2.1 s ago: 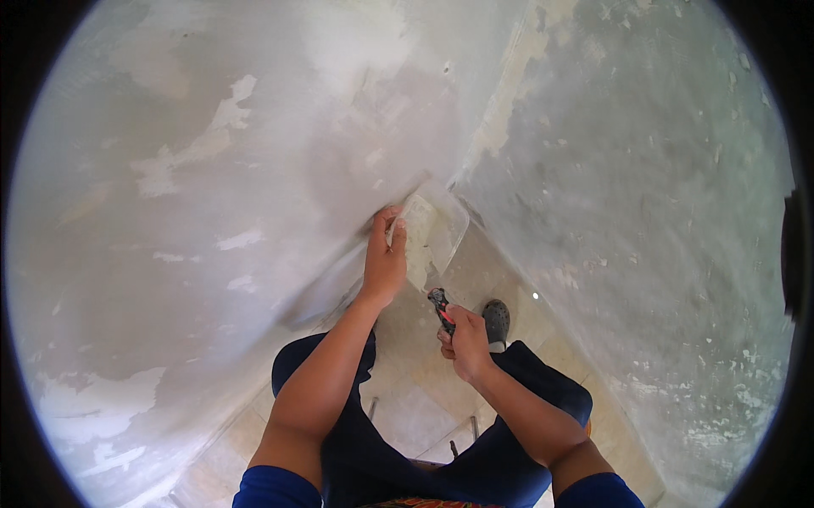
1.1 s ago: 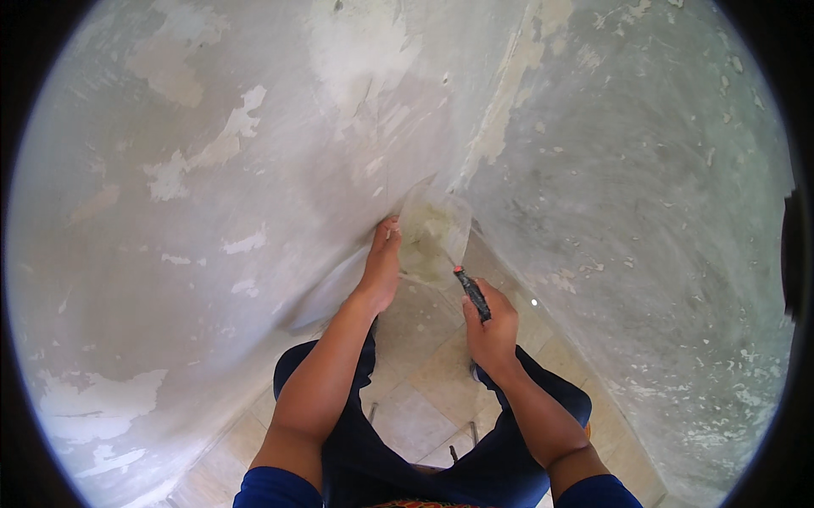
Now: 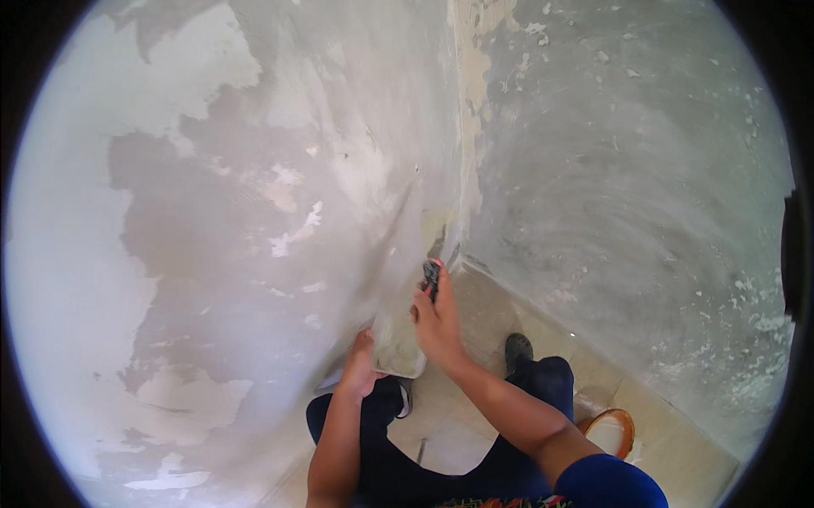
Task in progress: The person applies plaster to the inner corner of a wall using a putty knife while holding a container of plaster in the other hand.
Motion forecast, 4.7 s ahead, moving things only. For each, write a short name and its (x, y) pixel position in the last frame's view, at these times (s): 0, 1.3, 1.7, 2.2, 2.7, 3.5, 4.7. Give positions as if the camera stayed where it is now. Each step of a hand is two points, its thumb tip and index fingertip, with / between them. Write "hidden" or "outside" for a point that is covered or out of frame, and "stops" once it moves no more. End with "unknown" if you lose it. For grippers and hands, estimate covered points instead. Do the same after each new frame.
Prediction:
putty knife with red and black handle: (434, 258) (439, 224) (423, 206) (458, 237) (384, 254) (459, 253) (458, 271)
clear plastic container of plaster: (399, 339) (425, 302) (428, 297) (409, 312) (412, 332) (418, 318) (400, 338)
left hand: (371, 329)/(383, 326) (397, 298)/(410, 294) (395, 293)/(408, 289) (377, 308)/(388, 301) (379, 331)/(388, 327) (388, 316)/(397, 311) (372, 333)/(380, 323)
right hand: (415, 295)/(427, 264) (459, 223)/(455, 232) (444, 208)/(442, 215) (475, 270)/(451, 240) (372, 287)/(397, 256) (466, 261)/(463, 263) (464, 286)/(451, 278)

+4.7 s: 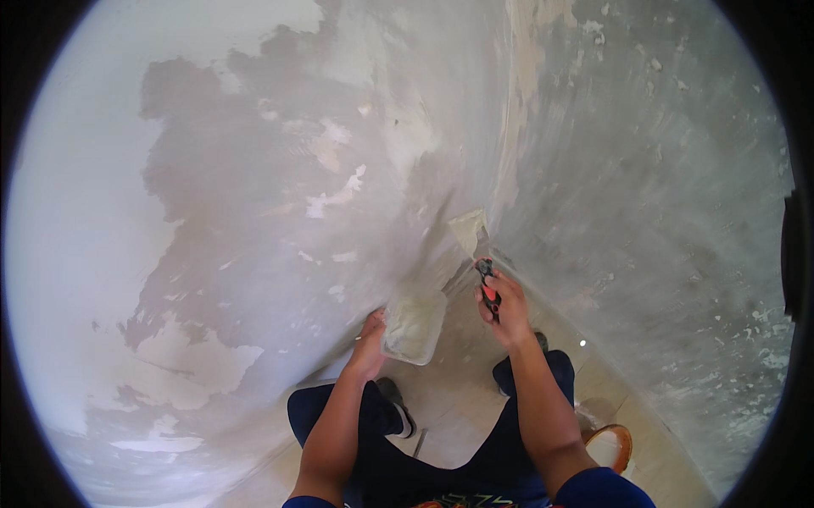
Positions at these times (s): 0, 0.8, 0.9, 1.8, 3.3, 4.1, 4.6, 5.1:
putty knife with red and black handle: (482, 262) (405, 278) (416, 279) (470, 324) (464, 256) (430, 286) (460, 252) (390, 261)
clear plastic container of plaster: (413, 325) (431, 310) (430, 318) (462, 304) (422, 324) (425, 328) (430, 312) (431, 312)
left hand: (386, 317)/(394, 308) (402, 316)/(402, 306) (404, 313)/(403, 304) (451, 310)/(451, 289) (401, 309)/(401, 307) (402, 315)/(406, 311) (406, 300)/(410, 299) (400, 300)/(403, 297)
right hand: (487, 278)/(474, 268) (399, 315)/(414, 285) (412, 320)/(416, 292) (481, 335)/(472, 340) (453, 277)/(455, 270) (447, 312)/(448, 290) (450, 283)/(461, 262) (360, 308)/(400, 274)

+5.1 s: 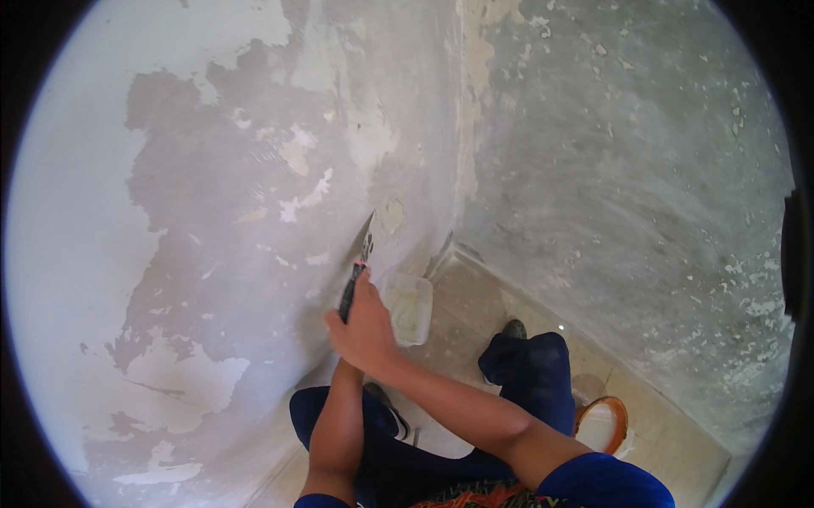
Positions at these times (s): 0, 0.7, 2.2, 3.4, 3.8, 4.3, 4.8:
putty knife with red and black handle: (361, 262) (439, 257) (461, 225) (478, 270) (481, 268) (450, 275) (446, 239)
clear plastic container of plaster: (406, 310) (404, 313) (410, 307) (436, 294) (436, 294) (412, 312) (385, 334)
left hand: (374, 302)/(376, 298) (376, 306)/(376, 305) (384, 300)/(386, 297) (399, 296)/(402, 284) (395, 301)/(393, 283) (383, 299)/(396, 294) (356, 323)/(367, 314)
right hand: (337, 311)/(372, 273) (457, 267)/(450, 265) (461, 254)/(456, 247) (455, 297)/(461, 282) (459, 296)/(462, 282) (439, 295)/(439, 293) (449, 241)/(448, 252)

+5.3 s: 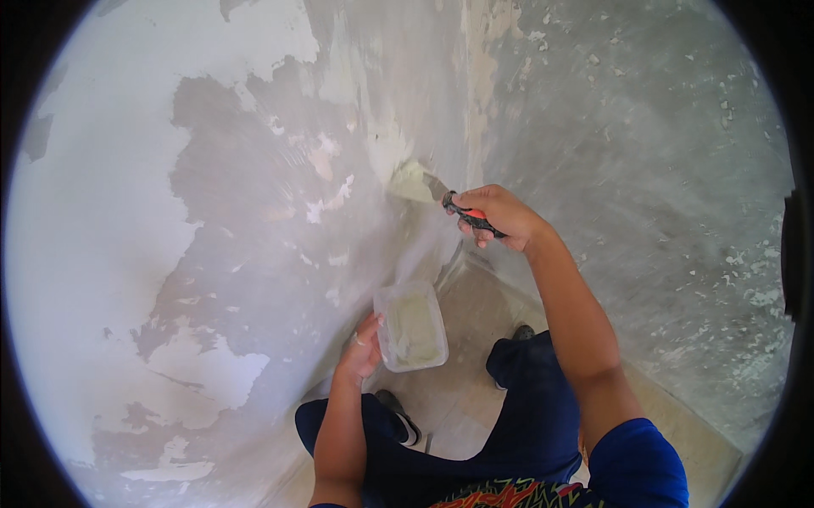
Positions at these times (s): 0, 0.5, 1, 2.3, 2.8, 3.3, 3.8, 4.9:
putty knife with red and black handle: (449, 201) (458, 269) (395, 284) (435, 269) (444, 258) (396, 262) (400, 284) (440, 233)
clear plastic container of plaster: (411, 326) (390, 338) (364, 368) (391, 351) (398, 347) (391, 358) (400, 348) (429, 308)
left hand: (382, 317)/(392, 307) (364, 330)/(381, 325) (331, 358)/(347, 348) (363, 340)/(370, 330) (371, 337)/(376, 326) (365, 352)/(374, 345) (374, 333)/(382, 328) (402, 305)/(404, 300)
right hand: (456, 203)/(454, 219) (452, 282)/(450, 272) (372, 317)/(401, 292) (444, 277)/(445, 282) (453, 275)/(440, 269) (372, 289)/(399, 264) (401, 315)/(397, 296) (457, 243)/(443, 242)

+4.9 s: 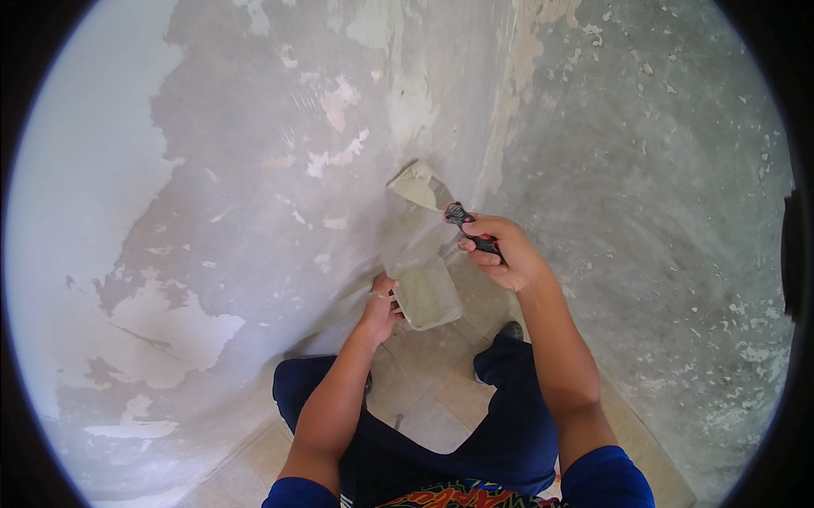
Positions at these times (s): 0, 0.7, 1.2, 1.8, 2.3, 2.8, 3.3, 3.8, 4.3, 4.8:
putty knife with red and black handle: (454, 212) (403, 231) (395, 253) (447, 245) (426, 243) (457, 257) (387, 241) (426, 270) (436, 260) (434, 240)
clear plastic container of plaster: (424, 288) (391, 327) (398, 312) (405, 310) (397, 316) (396, 317) (380, 329) (387, 321) stops
left hand: (396, 281)/(399, 275) (365, 315)/(373, 316) (378, 295)/(388, 289) (380, 300)/(386, 293) (371, 306)/(376, 295) (371, 306)/(378, 299) (355, 315)/(361, 309) (361, 310)/(364, 301) stops
right hand: (471, 226)/(455, 222) (374, 245)/(390, 238) (385, 282)/(390, 273) (454, 260)/(449, 258) (430, 264)/(427, 263) (460, 270)/(456, 271) (365, 255)/(374, 268) (425, 299)/(420, 288) (437, 267)/(438, 274) (435, 254)/(440, 265)

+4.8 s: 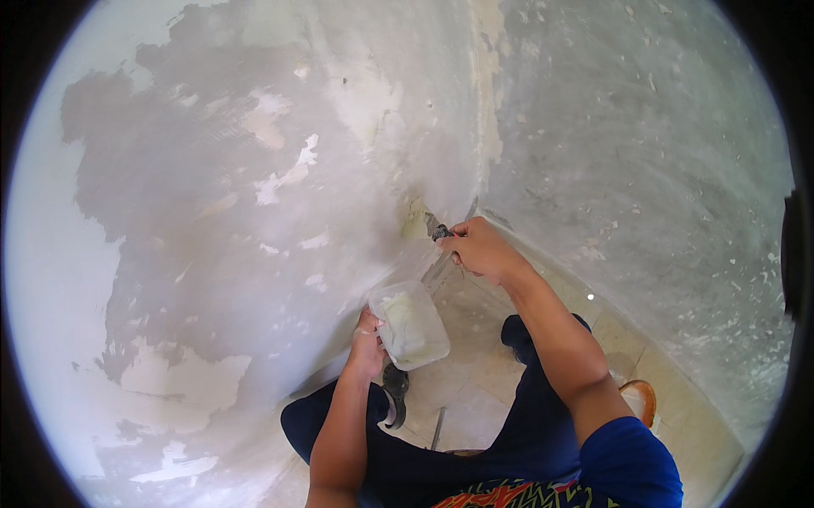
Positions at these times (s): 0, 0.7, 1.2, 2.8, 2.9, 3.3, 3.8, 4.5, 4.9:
putty knife with red and black handle: (438, 230) (472, 252) (462, 286) (455, 305) (456, 304) (463, 321) (458, 299) (487, 327) (499, 341)
clear plastic container of plaster: (410, 325) (421, 308) (438, 293) (429, 291) (431, 291) (429, 286) (426, 281) (437, 295) (448, 287)
left hand: (381, 317)/(386, 302) (385, 300)/(391, 284) (407, 292)/(402, 276) (405, 285)/(397, 264) (403, 282)/(394, 260) (405, 277)/(395, 258) (398, 274)/(396, 264) (402, 282)/(420, 281) (405, 276)/(423, 276)
right hand: (441, 245)/(450, 255) (491, 272)/(481, 258) (494, 297)/(471, 277) (485, 326)/(467, 308) (487, 323)/(469, 303) (480, 337)/(475, 323) (474, 325)/(467, 311) (524, 347)/(500, 328) (525, 376)/(508, 346)

